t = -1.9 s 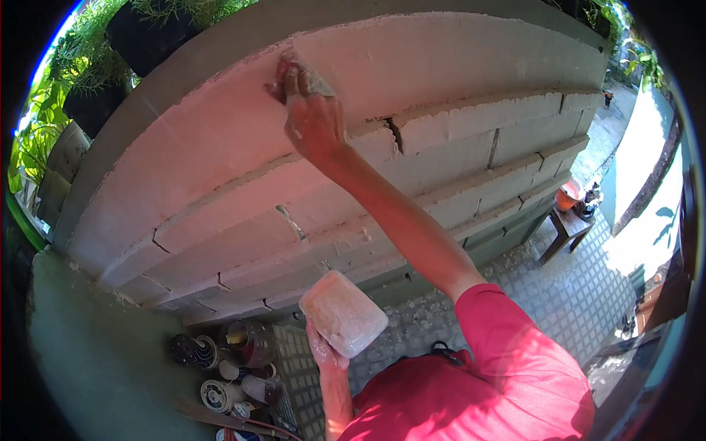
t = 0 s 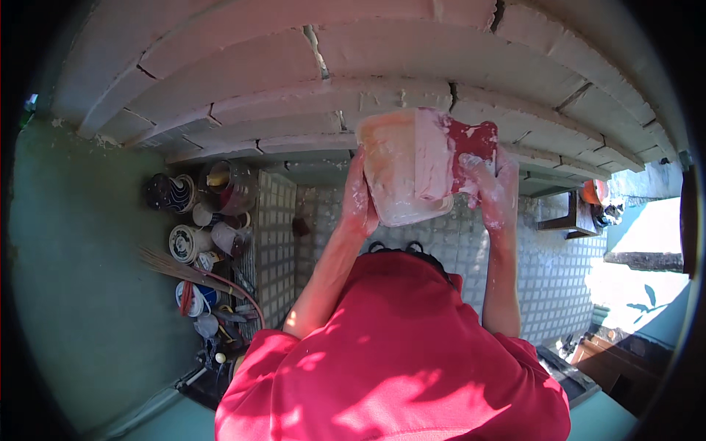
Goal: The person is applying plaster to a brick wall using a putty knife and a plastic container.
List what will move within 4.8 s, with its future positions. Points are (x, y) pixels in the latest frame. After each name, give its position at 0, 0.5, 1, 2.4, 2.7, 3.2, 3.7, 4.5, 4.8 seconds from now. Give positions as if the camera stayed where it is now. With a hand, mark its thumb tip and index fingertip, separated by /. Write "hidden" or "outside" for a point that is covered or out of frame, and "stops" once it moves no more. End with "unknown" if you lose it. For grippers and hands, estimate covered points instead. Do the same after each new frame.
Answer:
rectangular plastic plaster container: (402, 168) (437, 171) (463, 172) (409, 115) (342, 143) (292, 164) (286, 177) (265, 179) (281, 175)
red putty knife: (457, 154) (448, 177) (473, 166) outside outside outside outside outside outside
left hand: (358, 147)/(385, 142) (409, 153)/(428, 147) (438, 150)/(449, 151) (354, 83)/(387, 80) (294, 123)/(329, 117) (251, 148)/(281, 135) (246, 165)/(274, 151) (226, 173)/(252, 156) (241, 166)/(267, 152)
right hand: (469, 153)/(464, 147) (460, 178)/(454, 158) (482, 164)/(472, 147) outside outside outside outside outside outside

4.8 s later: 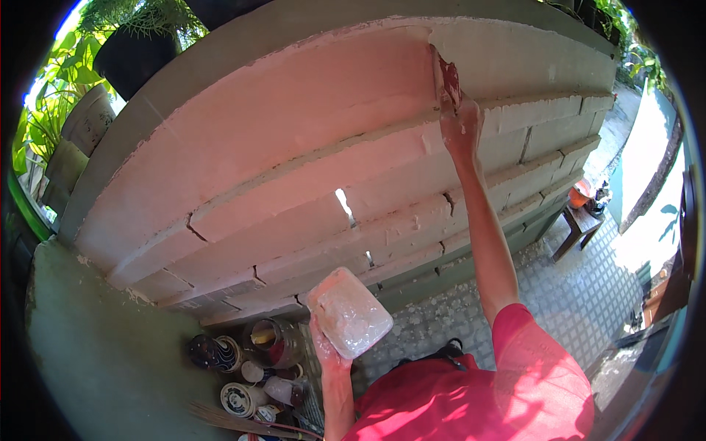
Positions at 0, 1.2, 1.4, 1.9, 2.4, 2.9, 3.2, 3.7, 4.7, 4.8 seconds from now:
rectangular plastic plaster container: (349, 312) (359, 307) (360, 310) (358, 311) (358, 310) (356, 315) (351, 312) (356, 310) (359, 300) (362, 299)
red putty knife: (446, 79) (310, 80) (375, 70) (331, 91) (362, 98) (427, 87) (315, 116) (444, 58) (342, 83) (400, 53)
left hand: (312, 313)/(329, 297) (323, 306)/(340, 290) (324, 308)/(341, 293) (320, 309)/(339, 293) (319, 310)/(337, 294) (320, 313)/(337, 297) (314, 314)/(332, 297) (319, 307)/(337, 291) (321, 298)/(340, 283) (320, 298)/(339, 283)
right hand: (447, 90)/(448, 94) (324, 117)/(328, 89) (376, 104)/(376, 85) (352, 123)/(348, 94) (369, 133)/(367, 107) (418, 110)/(420, 90) (333, 148)/(332, 122) (437, 85)/(440, 59) (370, 120)/(358, 83) (396, 102)/(392, 73)

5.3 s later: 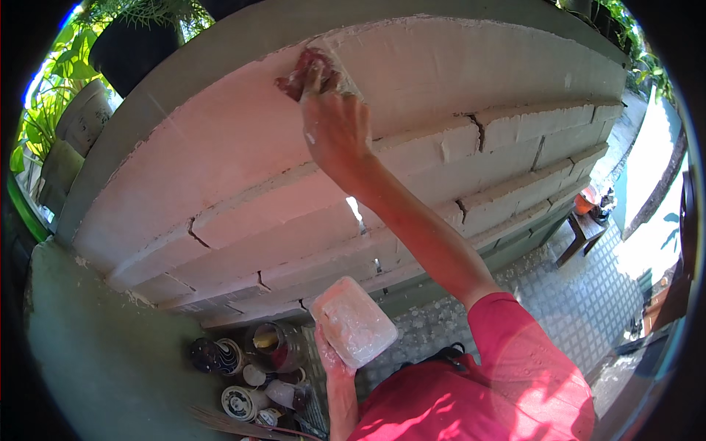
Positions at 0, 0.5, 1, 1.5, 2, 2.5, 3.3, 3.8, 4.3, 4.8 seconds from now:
rectangular plastic plaster container: (353, 322) (354, 325) (348, 325) (340, 331) (339, 335) (349, 331) (361, 330) (374, 330) (377, 343) (323, 341)
red putty knife: (316, 75) (414, 56) (333, 84) (330, 111) (462, 81) (425, 82) (450, 74) (312, 125) (418, 131) (340, 239)
left hand: (317, 322)/(334, 306) (317, 326)/(333, 310) (309, 327)/(326, 310) (302, 333)/(321, 314) (302, 337)/(319, 319) (308, 334)/(326, 317) (323, 330)/(342, 313) (336, 334)/(353, 315) (340, 350)/(357, 329) (284, 340)/(304, 325)
right hand: (317, 112)/(323, 69) (407, 94)/(396, 67) (345, 119)/(338, 91) (350, 140)/(338, 102) (461, 106)/(453, 69) (418, 117)/(418, 88) (443, 106)/(438, 73) (345, 148)/(321, 105) (426, 140)/(419, 136) (361, 240)/(353, 238)

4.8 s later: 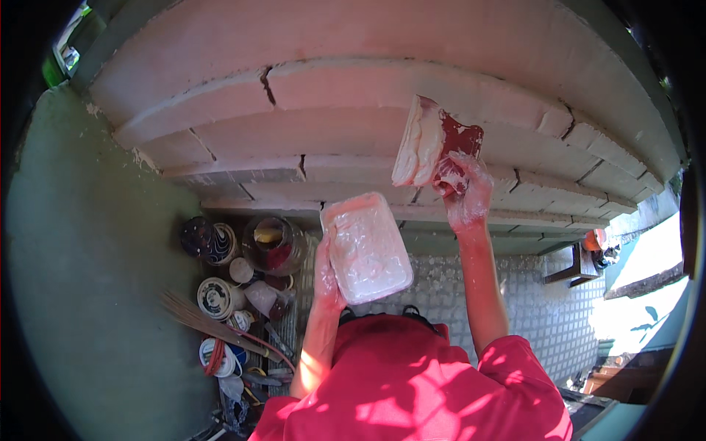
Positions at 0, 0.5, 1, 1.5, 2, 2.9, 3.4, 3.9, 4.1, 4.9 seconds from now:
rectangular plastic plaster container: (366, 247) (309, 251) (317, 259) (330, 246) (373, 253) (387, 252) (367, 240) (339, 217) (326, 201) (271, 230)
red putty knife: (438, 146) (329, 255) (360, 268) (405, 260) (418, 192) (433, 251) (415, 252) (379, 182) (389, 81) (261, 25)
left hand: (324, 234)/(349, 224) (275, 226)/(301, 223) (283, 234)/(309, 232) (289, 223)/(317, 221) (339, 229)/(355, 230) (362, 230)/(372, 230) (342, 217)/(362, 218) (302, 197)/(329, 194) (288, 182)/(313, 178) (238, 218)/(260, 210)
right hand: (460, 155)/(451, 150) (353, 268)/(331, 252) (385, 283)/(367, 268) (423, 276)/(415, 259) (431, 184)/(404, 159) (441, 240)/(406, 235) (418, 242)/(396, 224) (395, 187)/(406, 150) (401, 92)/(428, 65) (255, 51)/(255, 14)

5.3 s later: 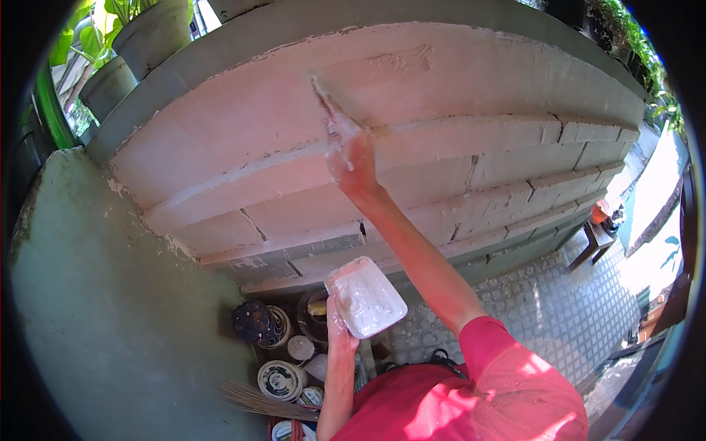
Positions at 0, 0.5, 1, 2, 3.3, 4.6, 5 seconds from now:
rectangular plastic plaster container: (366, 297) (367, 299) (364, 296) (355, 302) (380, 288) (372, 294) (370, 294)
red putty knife: (331, 110) (426, 72) (402, 75) (395, 80) (432, 102) (434, 108) (471, 74)
left hand: (332, 291)/(349, 281) (333, 293)/(349, 283) (331, 291)/(347, 282) (323, 297)/(337, 286) (351, 284)/(363, 272) (342, 290)/(355, 280) (341, 291)/(353, 280)
right hand: (331, 131)/(323, 96) (418, 88)/(417, 62) (385, 100)/(386, 59) (409, 95)/(386, 76) (451, 115)/(427, 106) (454, 106)/(439, 97) (478, 88)/(475, 77)

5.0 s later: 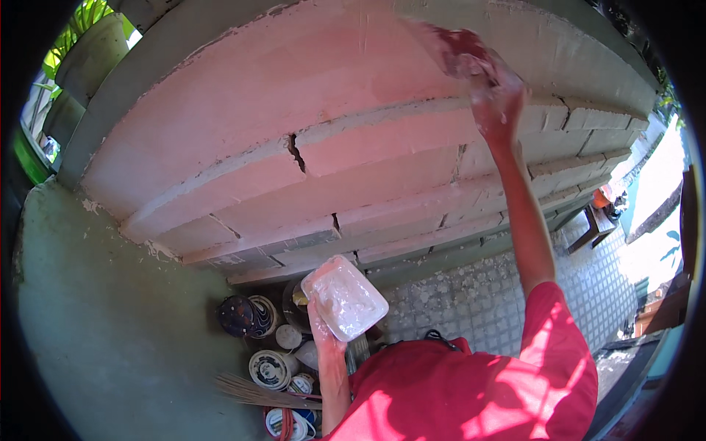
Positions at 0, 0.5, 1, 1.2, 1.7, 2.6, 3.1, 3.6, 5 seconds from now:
rectangular plastic plaster container: (344, 298) (329, 301) (327, 303) (326, 301) (335, 298) (350, 300) (349, 303) (348, 304) (327, 317)
red putty knife: (455, 49) (313, 90) (388, 39) (370, 51) (371, 55) (459, 39) (491, 40) (525, 60) (394, 47)
left hand: (313, 296)/(327, 282) (297, 299)/(312, 286) (294, 301)/(308, 287) (293, 298)/(308, 285) (303, 297)/(318, 284) (317, 294)/(331, 279) (315, 301)/(329, 286) (314, 302)/(329, 286) (292, 319)/(308, 303)
right hand: (465, 67)/(460, 53) (317, 124)/(321, 87) (379, 88)/(381, 51) (375, 94)/(381, 61) (411, 97)/(408, 64) (451, 67)/(451, 38) (481, 68)/(492, 32) (529, 66)/(530, 44) (387, 87)/(387, 48)

